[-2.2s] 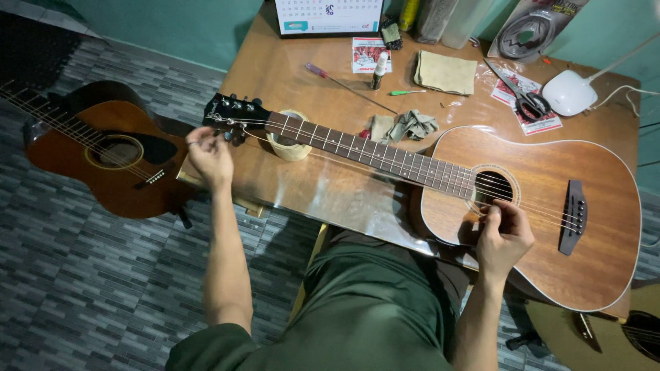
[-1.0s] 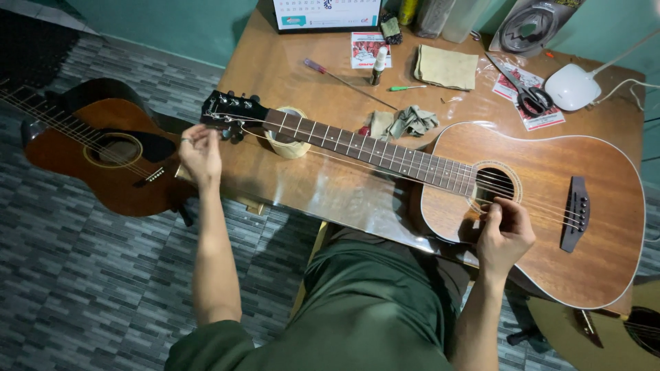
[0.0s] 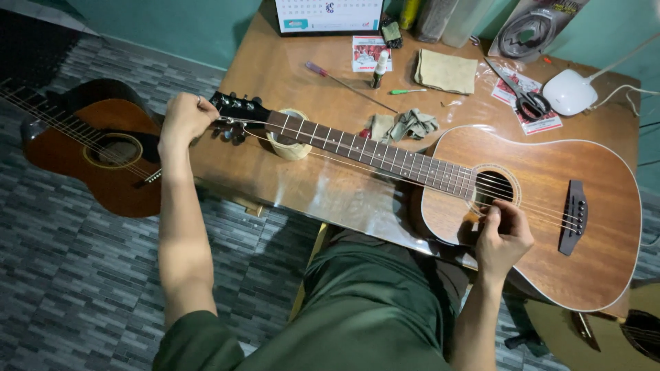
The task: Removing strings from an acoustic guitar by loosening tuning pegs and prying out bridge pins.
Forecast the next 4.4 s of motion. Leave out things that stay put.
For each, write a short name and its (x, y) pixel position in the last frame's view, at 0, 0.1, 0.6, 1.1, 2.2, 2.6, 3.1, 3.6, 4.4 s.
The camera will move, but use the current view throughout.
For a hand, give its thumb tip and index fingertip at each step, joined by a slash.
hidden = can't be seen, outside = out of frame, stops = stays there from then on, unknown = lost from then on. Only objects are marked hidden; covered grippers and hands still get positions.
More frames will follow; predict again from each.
left hand: (215, 115)/(217, 111) (215, 116)/(217, 113) (219, 116)/(218, 115) (209, 113)/(211, 104) (215, 114)/(216, 115) (215, 119)/(218, 119) (218, 120)/(215, 119) (201, 115)/(200, 113) (201, 111)/(215, 116)
right hand: (498, 207)/(497, 202) (498, 207)/(498, 203) (497, 207)/(495, 202) (496, 206)/(496, 201) (493, 210)/(490, 205) (494, 206)/(493, 200) (355, 130)/(352, 122) (227, 119)/(224, 118) (223, 115)/(221, 117)

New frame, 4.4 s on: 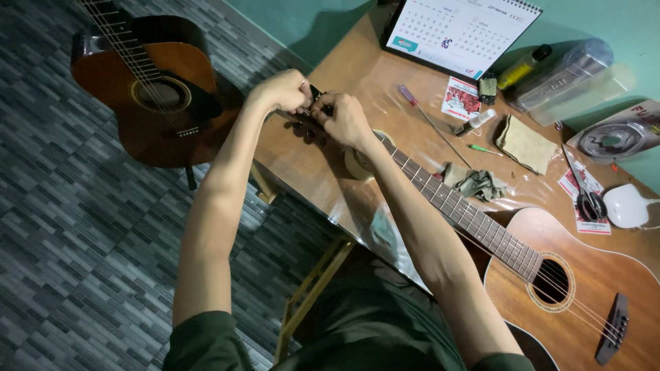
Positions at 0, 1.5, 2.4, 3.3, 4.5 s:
bronze guitar string: (443, 214) (439, 210) (448, 218) (461, 244) (464, 232)
left hand: (297, 100)/(309, 110) (302, 116)/(306, 109) (307, 108)/(303, 107) (333, 126)/(333, 124) (328, 132)/(328, 124)
right hand: (318, 113)/(314, 114) (304, 113)/(306, 113) (336, 122)/(332, 114) (432, 216)/(435, 205) (341, 137)/(343, 145)

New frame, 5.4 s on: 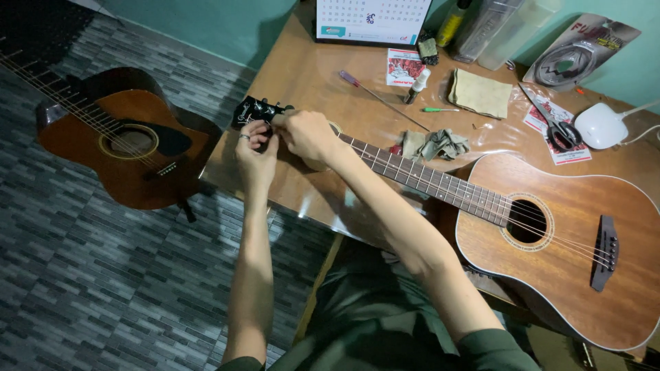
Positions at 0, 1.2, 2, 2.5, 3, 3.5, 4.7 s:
bronze guitar string: (423, 196) (520, 198) (514, 244) (489, 236) (498, 238) (487, 236) (495, 244)
left hand: (277, 140)/(263, 122) (357, 201)/(341, 165) (521, 310)/(518, 308) (475, 297)/(472, 307) (522, 304)/(519, 299) (512, 305)/(506, 303) (526, 319)/(513, 319)
right hand: (279, 133)/(282, 132) (450, 242)/(436, 240) (514, 306)/(518, 316) (491, 310)/(504, 328) (539, 316)/(525, 312) (511, 309)/(503, 303) (509, 321)/(503, 321)

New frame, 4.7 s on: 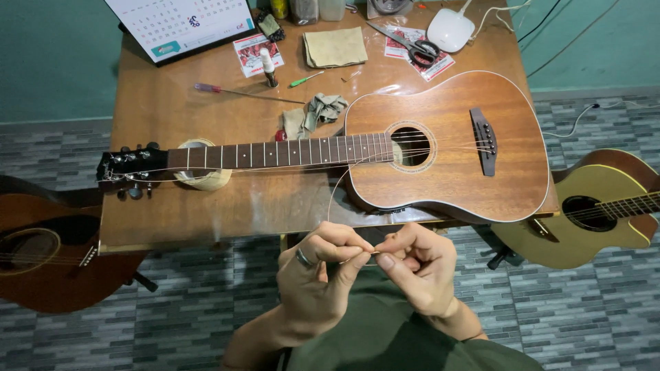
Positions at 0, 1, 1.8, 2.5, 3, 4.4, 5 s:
bronze guitar string: (332, 196) (334, 196) (331, 192) (341, 181) (348, 174) (376, 235) (304, 236)
left hand: (364, 254)/(353, 260) (365, 241)/(352, 244) (360, 232)/(354, 235) (329, 224)/(331, 227) (271, 281)/(271, 258) (343, 261)/(329, 262) (242, 263)/(249, 263)
right hand: (382, 255)/(381, 257) (380, 253)/(378, 253) (377, 239)/(382, 243) (334, 250)/(328, 236) (435, 240)/(433, 239) (437, 255)/(431, 260) (476, 148)/(477, 138)

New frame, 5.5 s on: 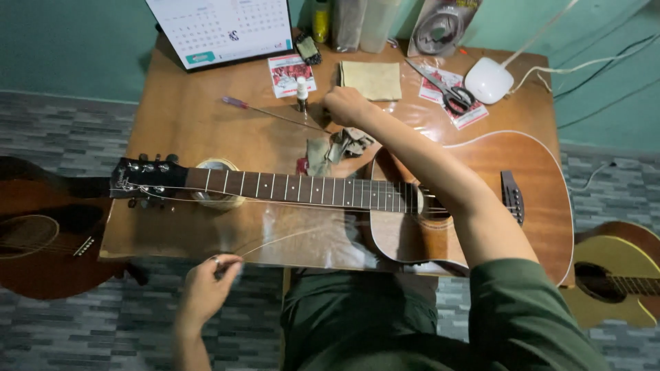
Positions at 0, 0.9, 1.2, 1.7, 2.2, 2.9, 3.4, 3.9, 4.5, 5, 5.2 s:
small green screwdriver: (422, 129) (562, 216) (565, 209) (533, 183) (563, 198) (564, 195) (532, 179) (567, 197) (538, 181) (565, 184) (561, 190)
bronze guitar string: (284, 238) (391, 260) stops
left hand: (238, 267)/(243, 262) (502, 233)/(509, 222) (502, 228)/(504, 222) (497, 220)/(500, 225) stops
right hand: (334, 108)/(329, 113) (552, 215)/(567, 200) (549, 208)/(568, 194) (523, 189)/(528, 171) (550, 198)/(564, 181) (552, 193)/(563, 179) (528, 181)/(523, 173) (553, 197)/(565, 184) (531, 186)/(536, 176) (554, 182)/(558, 182) (549, 188)/(555, 187)

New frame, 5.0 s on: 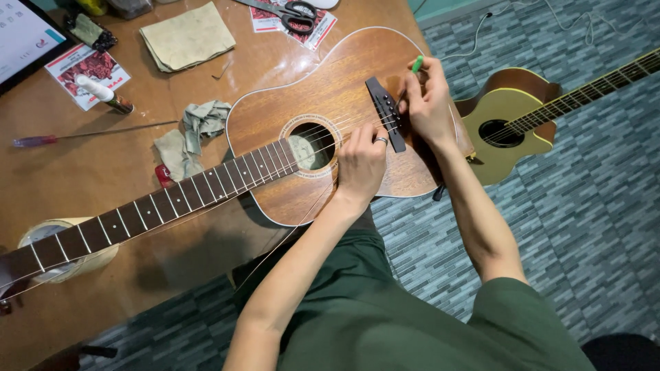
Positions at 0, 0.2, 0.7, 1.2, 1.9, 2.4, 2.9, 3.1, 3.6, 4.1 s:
small green screwdriver: (414, 72) (413, 80) (394, 75) (404, 71) (389, 75) (399, 74) (396, 63) (408, 70) (393, 67) (393, 55)
right hand: (407, 73)/(412, 70) (406, 82)/(411, 77) (391, 78)/(391, 78) (398, 70)/(403, 82) (385, 78)/(393, 88) (395, 76)/(402, 86) (390, 61)/(394, 72) (403, 69)/(402, 80) (390, 69)/(395, 81) (385, 60)/(395, 71)

